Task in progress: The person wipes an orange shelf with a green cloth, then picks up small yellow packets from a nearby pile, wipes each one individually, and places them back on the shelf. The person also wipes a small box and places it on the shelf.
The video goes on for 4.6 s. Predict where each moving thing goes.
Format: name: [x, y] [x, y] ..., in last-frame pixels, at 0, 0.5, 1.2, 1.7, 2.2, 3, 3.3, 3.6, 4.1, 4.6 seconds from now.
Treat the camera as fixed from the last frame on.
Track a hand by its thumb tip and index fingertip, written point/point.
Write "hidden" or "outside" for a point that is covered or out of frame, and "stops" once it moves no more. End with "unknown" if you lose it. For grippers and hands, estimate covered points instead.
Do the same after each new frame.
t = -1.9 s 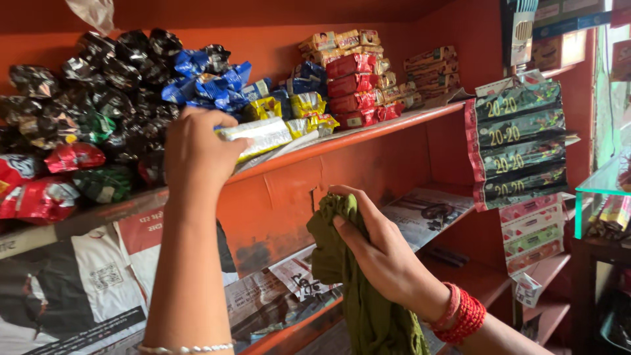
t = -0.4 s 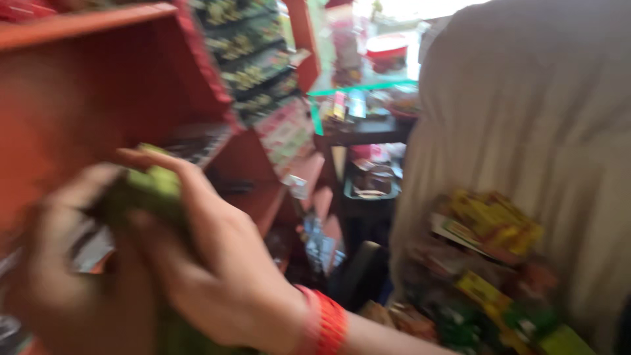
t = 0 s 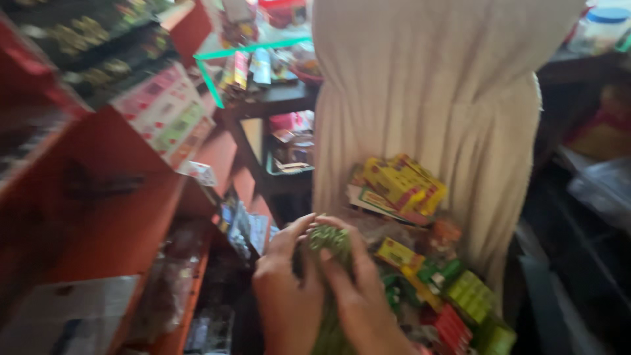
green cloth: [328, 266] [414, 229] [404, 222] [368, 253] [357, 289] [324, 294] [301, 347] outside outside hidden
yellow soap packet: [394, 183] [385, 153] [364, 166] [334, 208] [322, 244] [281, 283] [220, 282] [166, 327] outside hidden
left hand: [310, 240]/[309, 213] [399, 163]/[383, 156] [366, 172]/[363, 169] [332, 224]/[351, 214] [318, 253]/[339, 242] [250, 273]/[275, 239] [193, 292]/[241, 251] [116, 341]/[210, 280] outside unknown
right hand: [322, 251]/[318, 222] [420, 187]/[419, 174] [408, 174]/[409, 162] [351, 206]/[346, 181] [329, 241]/[323, 216] [285, 259]/[274, 233] [263, 330]/[238, 286] outside outside unknown

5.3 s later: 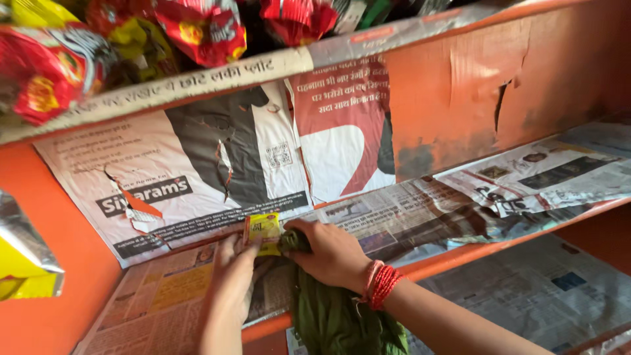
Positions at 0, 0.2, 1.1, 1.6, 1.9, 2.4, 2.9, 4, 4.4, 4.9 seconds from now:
green cloth: [335, 306] [337, 308] [337, 311] [338, 315] [334, 318] [333, 325] outside hidden hidden outside
left hand: [258, 238]/[258, 230] [252, 233]/[245, 228] [264, 263]/[232, 223] [268, 260]/[238, 218] [266, 265]/[237, 221] [268, 247]/[253, 220] outside unknown
right hand: [289, 252]/[288, 224] [288, 253]/[287, 230] [291, 266]/[282, 238] [294, 265]/[286, 235] [292, 266]/[285, 237] [292, 259]/[280, 227] outside unknown

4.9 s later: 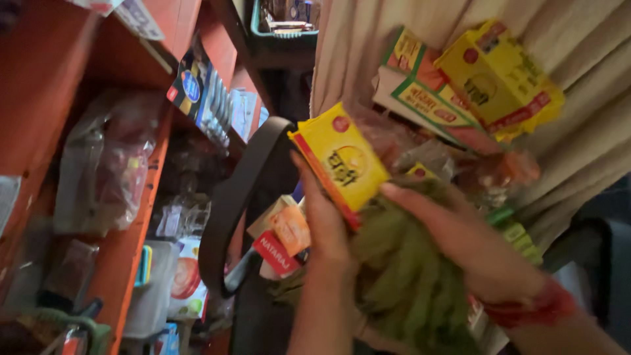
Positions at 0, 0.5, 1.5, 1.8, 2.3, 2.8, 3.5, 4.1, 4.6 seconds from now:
green cloth: [409, 266] [261, 282] hidden hidden hidden hidden hidden hidden hidden
yellow soap packet: [341, 163] [148, 346] hidden hidden hidden hidden hidden hidden hidden
left hand: [296, 160]/[337, 136] [227, 278]/[249, 231] unknown
right hand: [396, 191]/[384, 188] [201, 327]/[193, 261] unknown

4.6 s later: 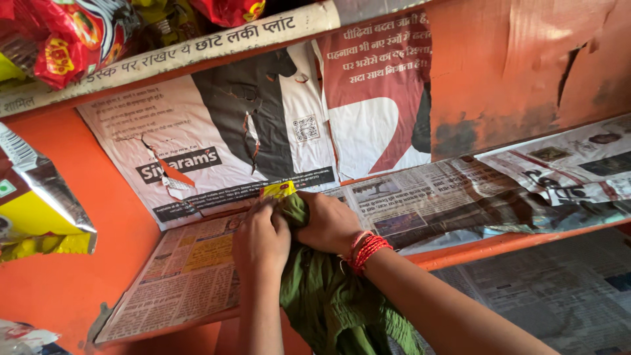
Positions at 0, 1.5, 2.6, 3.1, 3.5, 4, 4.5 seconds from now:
green cloth: [330, 296] hidden hidden hidden outside outside hidden

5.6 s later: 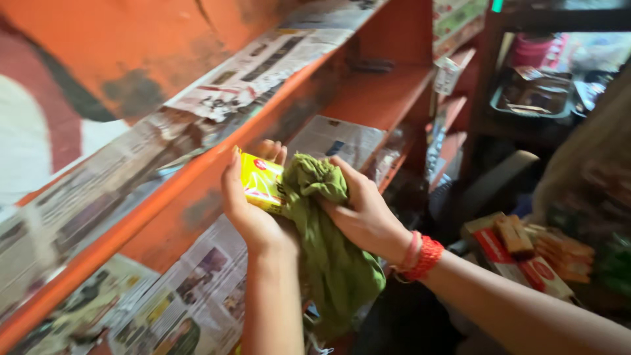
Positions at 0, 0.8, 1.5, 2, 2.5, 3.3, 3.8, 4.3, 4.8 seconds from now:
green cloth: [330, 242] [273, 339] [230, 317] [32, 336] [37, 327] [54, 342] [53, 354] outside outside
yellow soap packet: [263, 183] [122, 290] [6, 288] outside outside outside outside outside outside
left hand: [231, 160]/[260, 147] [108, 295]/[156, 224] outside outside outside outside outside outside outside
right hand: [317, 198]/[313, 164] [176, 317]/[175, 258] [115, 269]/[110, 216] outside outside outside outside outside outside

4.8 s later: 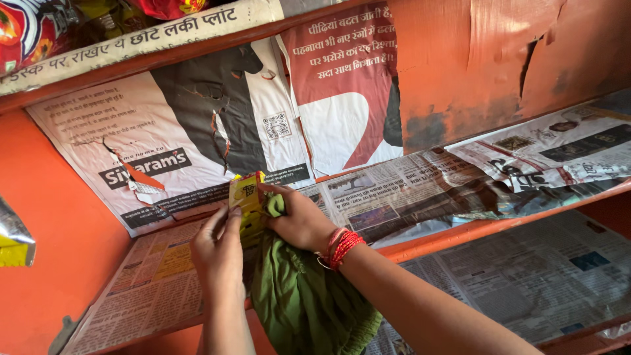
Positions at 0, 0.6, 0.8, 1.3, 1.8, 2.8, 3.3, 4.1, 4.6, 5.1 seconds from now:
green cloth: [308, 291] [309, 297] [320, 310] outside hidden hidden hidden outside outside [493, 333]
yellow soap packet: hidden hidden hidden hidden hidden hidden hidden outside outside [366, 148]
left hand: [235, 212]/[231, 205] [233, 213]/[219, 206] [246, 213]/[237, 197] outside unknown
right hand: [268, 223]/[260, 187] [263, 237]/[286, 166] [278, 228]/[294, 152] outside unknown

